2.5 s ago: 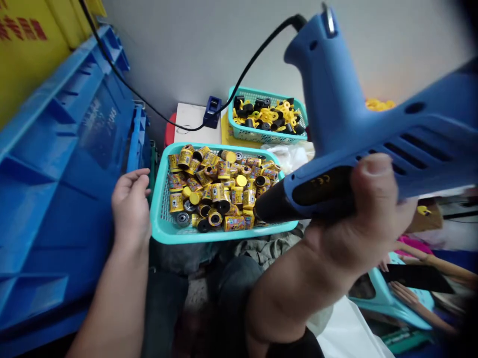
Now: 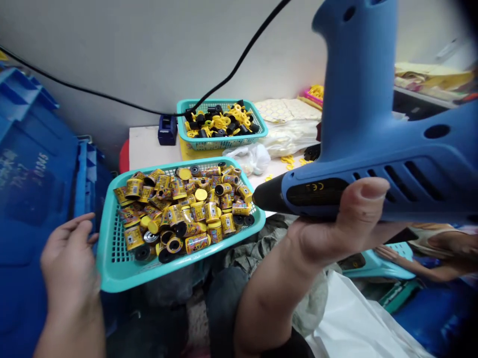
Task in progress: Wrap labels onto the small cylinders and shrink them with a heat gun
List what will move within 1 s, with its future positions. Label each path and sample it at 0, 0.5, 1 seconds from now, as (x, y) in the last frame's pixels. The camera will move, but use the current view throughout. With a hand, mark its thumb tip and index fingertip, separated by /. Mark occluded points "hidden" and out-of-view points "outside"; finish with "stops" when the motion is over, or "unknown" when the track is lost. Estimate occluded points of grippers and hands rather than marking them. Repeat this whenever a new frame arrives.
blue heat gun: (366, 167) (359, 162) (337, 154)
teal basket of yellow labeled cylinders: (179, 217) (181, 222) (164, 243)
left hand: (87, 221)/(92, 214) (110, 232)/(108, 227) (80, 241)/(99, 234)
right hand: (351, 187)/(433, 162) (358, 177)/(389, 155) (335, 172)/(354, 154)

